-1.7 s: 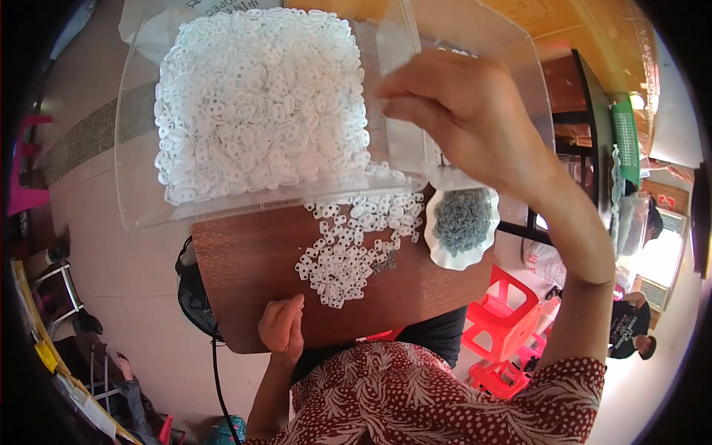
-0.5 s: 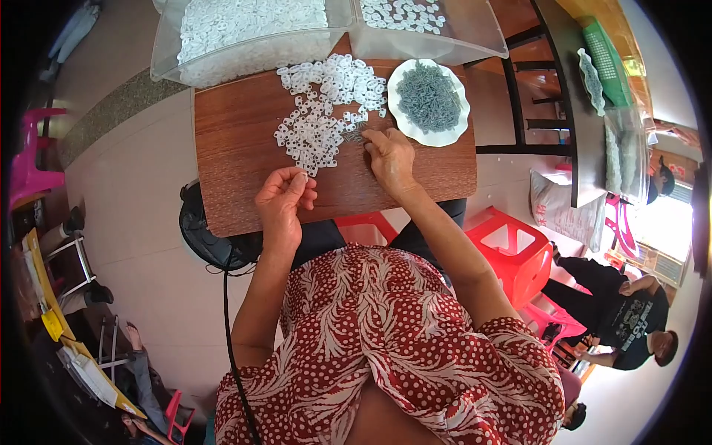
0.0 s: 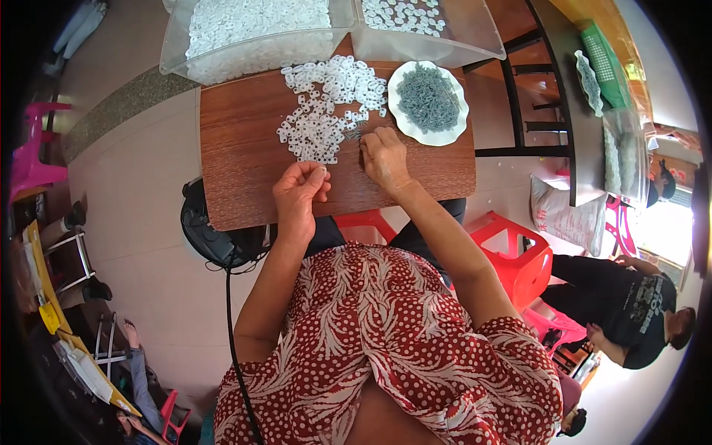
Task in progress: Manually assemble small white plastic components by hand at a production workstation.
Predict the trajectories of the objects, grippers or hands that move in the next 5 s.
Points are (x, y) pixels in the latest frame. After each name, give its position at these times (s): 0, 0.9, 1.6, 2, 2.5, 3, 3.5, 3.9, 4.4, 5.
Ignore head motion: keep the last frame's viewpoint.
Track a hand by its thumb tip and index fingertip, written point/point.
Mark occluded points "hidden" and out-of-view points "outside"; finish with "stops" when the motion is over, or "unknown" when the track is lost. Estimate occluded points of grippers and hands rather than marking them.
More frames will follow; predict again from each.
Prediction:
small white plastic insert: (324, 169) (355, 171) (358, 169) (358, 162) (357, 164) (351, 171) (349, 165) (348, 170) (332, 157) (340, 153)
tiny metal spring: hidden (363, 172) (365, 170) (363, 166) (364, 168) (356, 170) (356, 166) (347, 162) (338, 158) (347, 154)
left hand: (319, 167)/(319, 168) (353, 169)/(355, 166) (356, 170)/(360, 169) (355, 164)/(360, 163) (357, 165)/(359, 161) (351, 171)/(354, 168) (348, 165)/(352, 161) (348, 170)/(351, 168) (325, 155)/(330, 155) (334, 153)/(339, 150)
right hand: (368, 145)/(369, 144) (370, 175)/(366, 168) (371, 173)/(372, 166) (368, 168)/(369, 161) (367, 172)/(367, 167) (364, 168)/(364, 171) (365, 168)/(361, 165) (357, 170)/(356, 173) (376, 112)/(373, 106) (375, 121)/(372, 115)

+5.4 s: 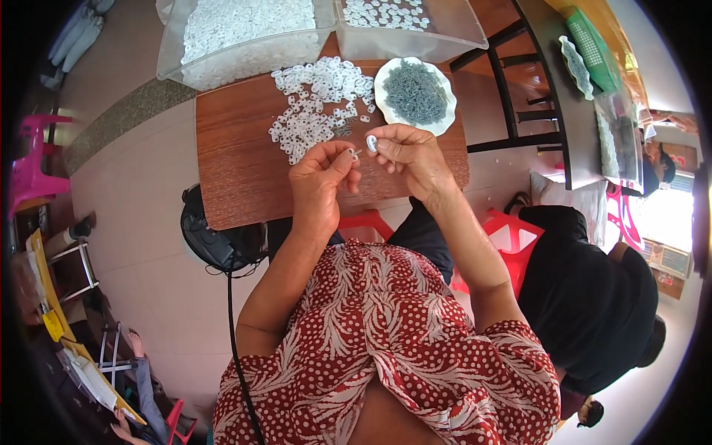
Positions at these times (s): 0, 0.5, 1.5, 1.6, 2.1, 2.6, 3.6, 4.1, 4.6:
small white plastic insert: (353, 154) (359, 161) (359, 168) (360, 168) (359, 163) (359, 165) (356, 168) (365, 168) (359, 170)
white oval plastic housing: (372, 144) (370, 150) (360, 157) (360, 157) (360, 157) (357, 157) (356, 159) (364, 160) (358, 162)
left hand: (348, 153)/(351, 147) (355, 159)/(355, 156) (354, 160)/(354, 150) (357, 162)/(357, 146) (351, 158)/(352, 145) (352, 165)/(353, 149) (347, 163)/(348, 146) (359, 169)/(360, 151) (352, 168)/(351, 150)
right hand: (379, 142)/(372, 136) (377, 149)/(371, 142) (369, 161)/(363, 152) (369, 161)/(364, 152) (360, 172)/(358, 149) (362, 174)/(360, 150) stops

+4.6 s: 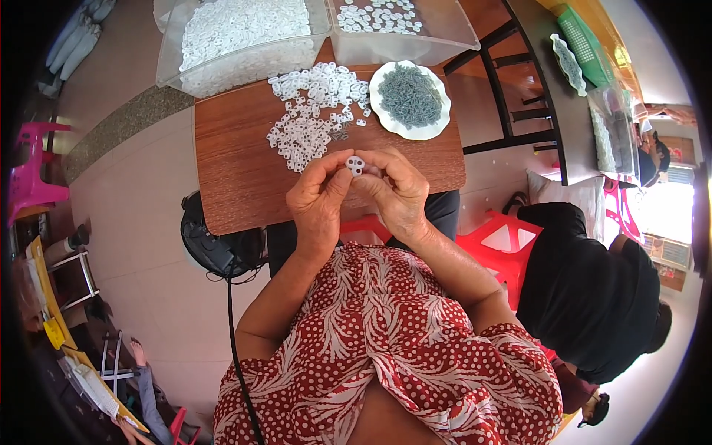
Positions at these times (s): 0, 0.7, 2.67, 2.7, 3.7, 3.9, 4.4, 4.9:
white oval plastic housing: (355, 164) (363, 170) (371, 149) (371, 148) hidden hidden hidden hidden
small white plastic insert: hidden hidden hidden hidden hidden hidden (273, 138) (299, 150)
left hand: (349, 170)/(348, 153) (356, 176)/(358, 160) (361, 152)/(362, 135) (360, 151)/(360, 134) (269, 149)/(265, 136) (272, 144)/(268, 133) (271, 140)/(263, 139) (300, 147)/(294, 146)
right hand: (356, 179)/(359, 154) (365, 180)/(371, 159) (371, 158)/(375, 140) (370, 157)/(373, 139) (373, 137)/(370, 129) (376, 138)/(374, 132) (360, 132)/(361, 125) (355, 130)/(356, 129)

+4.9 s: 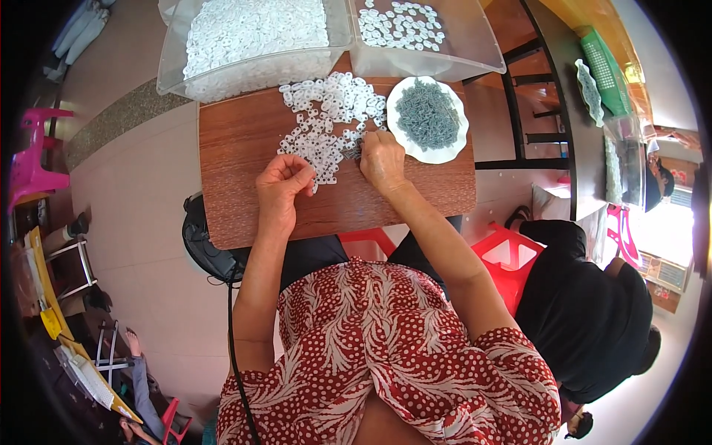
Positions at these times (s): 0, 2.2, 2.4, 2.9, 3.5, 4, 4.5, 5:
small white plastic insert: (310, 169) (328, 183) (332, 179) hidden hidden hidden (351, 169) (358, 179)
tiny metal spring: hidden (359, 154) (358, 154) (357, 158) (355, 156) (356, 155) (363, 165) (367, 180)
left hand: (311, 167)/(305, 165) (325, 182)/(326, 179) (330, 177)/(331, 173) (352, 160)/(352, 156) (351, 159)/(348, 160) (345, 157)/(343, 159) (352, 169)/(353, 163) (357, 177)/(358, 174)
right hand: (368, 146)/(369, 146) (370, 155)/(371, 156) (368, 152)/(367, 156) (364, 156)/(363, 160) (359, 157)/(359, 154) (361, 158)/(360, 150) (372, 168)/(371, 165) (377, 183)/(374, 178)

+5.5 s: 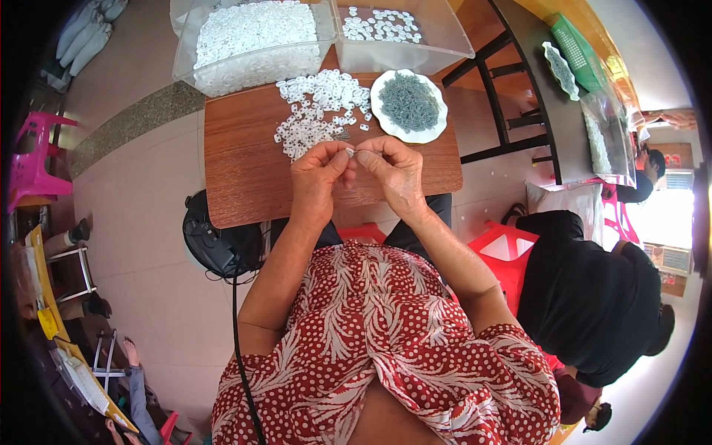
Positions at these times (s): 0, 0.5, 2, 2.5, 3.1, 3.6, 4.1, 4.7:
small white plastic insert: (349, 152) (349, 156) (349, 163) (346, 166) (322, 158) (319, 157) (317, 157) (315, 151)
tiny metal spring: (355, 151) (355, 154) (355, 161) (351, 167) hidden hidden hidden hidden
left hand: (345, 152)/(352, 149) (349, 156)/(352, 150) (351, 164)/(356, 162) (345, 167)/(350, 164) (321, 157)/(324, 154) (316, 157)/(320, 153) (313, 155)/(317, 153) (313, 151)/(316, 145)
right hand: (363, 154)/(361, 152) (365, 158)/(363, 155) (358, 164)/(358, 163) (354, 167)/(351, 163) (358, 107)/(355, 99) (356, 105)/(352, 98) (356, 106)/(351, 101) (346, 110)/(345, 104)

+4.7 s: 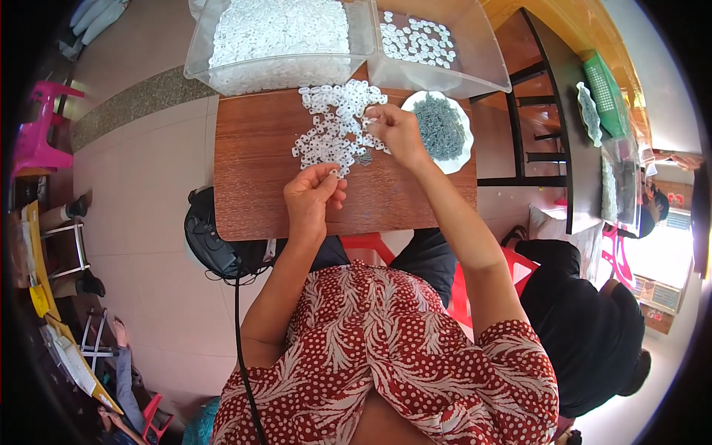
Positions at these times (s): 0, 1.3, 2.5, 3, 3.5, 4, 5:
small white plastic insert: (336, 174) (375, 183) (372, 191) (379, 196) stops
white oval plastic housing: (370, 120) (390, 188) (390, 196) (393, 193) (393, 192) (389, 192) (379, 193)
left hand: (334, 173)/(338, 166) (377, 187)/(379, 175) (373, 193)/(377, 182) (379, 197)/(381, 187) (381, 200)/(383, 191) (378, 201)/(380, 193) (376, 199)/(376, 183)
right hand: (371, 127)/(370, 121) (397, 193)/(393, 183) (396, 195)/(390, 186) (398, 194)/(393, 186) (401, 192)/(397, 182) (397, 191)/(392, 182) (388, 194)/(384, 185)

